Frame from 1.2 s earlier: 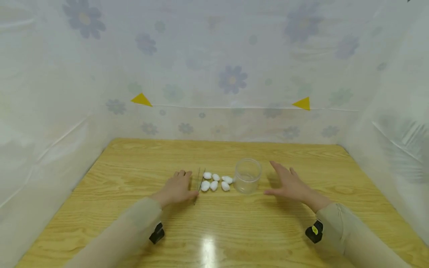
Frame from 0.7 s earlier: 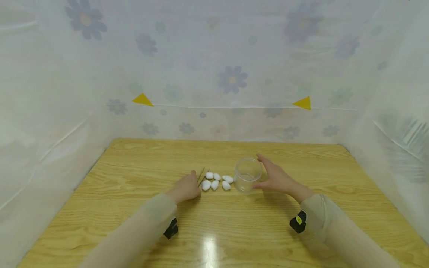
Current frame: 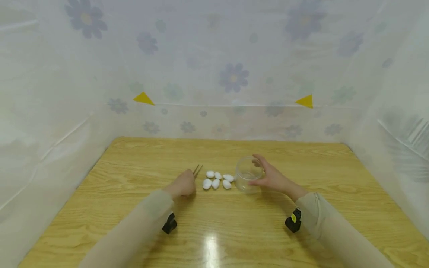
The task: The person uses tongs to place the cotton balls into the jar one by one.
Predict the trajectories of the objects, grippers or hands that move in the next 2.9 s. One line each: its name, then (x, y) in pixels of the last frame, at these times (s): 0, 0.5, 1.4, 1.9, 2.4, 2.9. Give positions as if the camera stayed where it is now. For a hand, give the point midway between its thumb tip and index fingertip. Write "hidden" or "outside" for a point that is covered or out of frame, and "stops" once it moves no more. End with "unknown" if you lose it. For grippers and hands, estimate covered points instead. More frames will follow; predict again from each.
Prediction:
left hand: (192, 184) (192, 175) stops

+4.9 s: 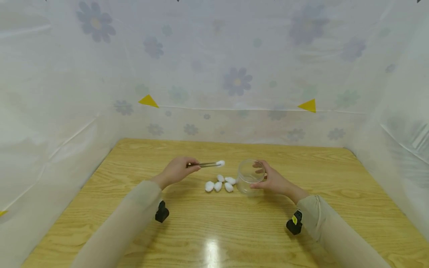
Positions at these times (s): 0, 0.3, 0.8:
metal tongs: (204, 165) (209, 163) (217, 162)
white cotton ball: (221, 163) (226, 162) (234, 161)
left hand: (203, 169) (208, 167) (215, 165)

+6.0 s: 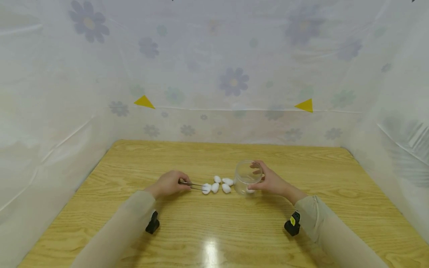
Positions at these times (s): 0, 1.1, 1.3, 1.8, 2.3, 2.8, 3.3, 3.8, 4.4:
metal tongs: (194, 185) (193, 180) (194, 179) (196, 175) (199, 170) (207, 166) (213, 163) (224, 161) (232, 161)
white cotton ball: (206, 188) (207, 182) (209, 181) (211, 177) (215, 172) (223, 168) (229, 165) (241, 163) (249, 163)
left hand: (193, 188) (193, 184) (194, 183) (196, 179) (200, 174) (207, 170) (213, 167) (224, 164) (232, 164)

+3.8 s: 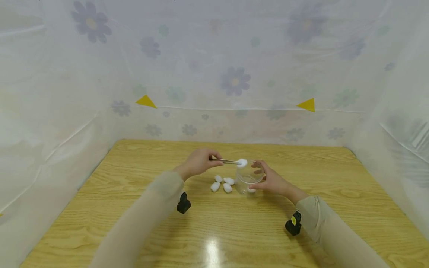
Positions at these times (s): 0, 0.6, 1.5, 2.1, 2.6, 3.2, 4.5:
metal tongs: (225, 161) (233, 160) (237, 161) (229, 160) (218, 163) (210, 166) (206, 176)
white cotton ball: (242, 163) (250, 163) (242, 186) stops
left hand: (225, 164) (234, 164) (235, 165) (229, 163) (219, 165) (210, 170) (206, 178)

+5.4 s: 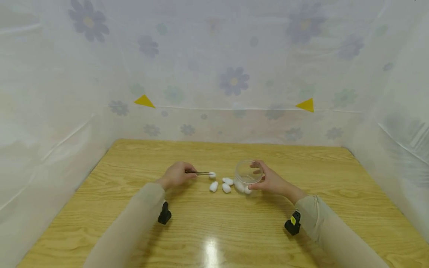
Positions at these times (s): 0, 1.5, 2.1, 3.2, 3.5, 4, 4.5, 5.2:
metal tongs: (199, 173) (202, 164) (203, 162) (211, 158) (216, 158) (224, 158) (233, 162) (234, 162)
white cotton ball: (212, 175) (218, 165) (219, 162) (227, 158) (232, 158) (241, 158) (249, 164) (246, 176)
left hand: (199, 175) (202, 169) (204, 166) (211, 161) (217, 161) (225, 161) (233, 165) (235, 167)

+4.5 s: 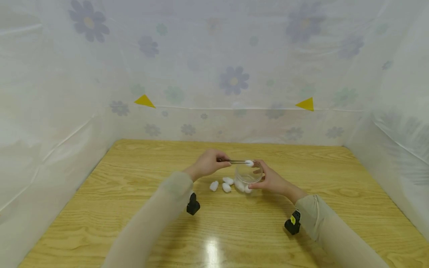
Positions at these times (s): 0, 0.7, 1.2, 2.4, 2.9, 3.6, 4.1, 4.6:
metal tongs: (233, 162) (234, 162) (228, 162) (206, 171) (203, 175) (201, 182) (201, 182) (200, 178)
white cotton ball: (249, 163) (246, 176) stops
left hand: (233, 165) (235, 166) (229, 165) (208, 174) (204, 178) (201, 185) (200, 184) (201, 181)

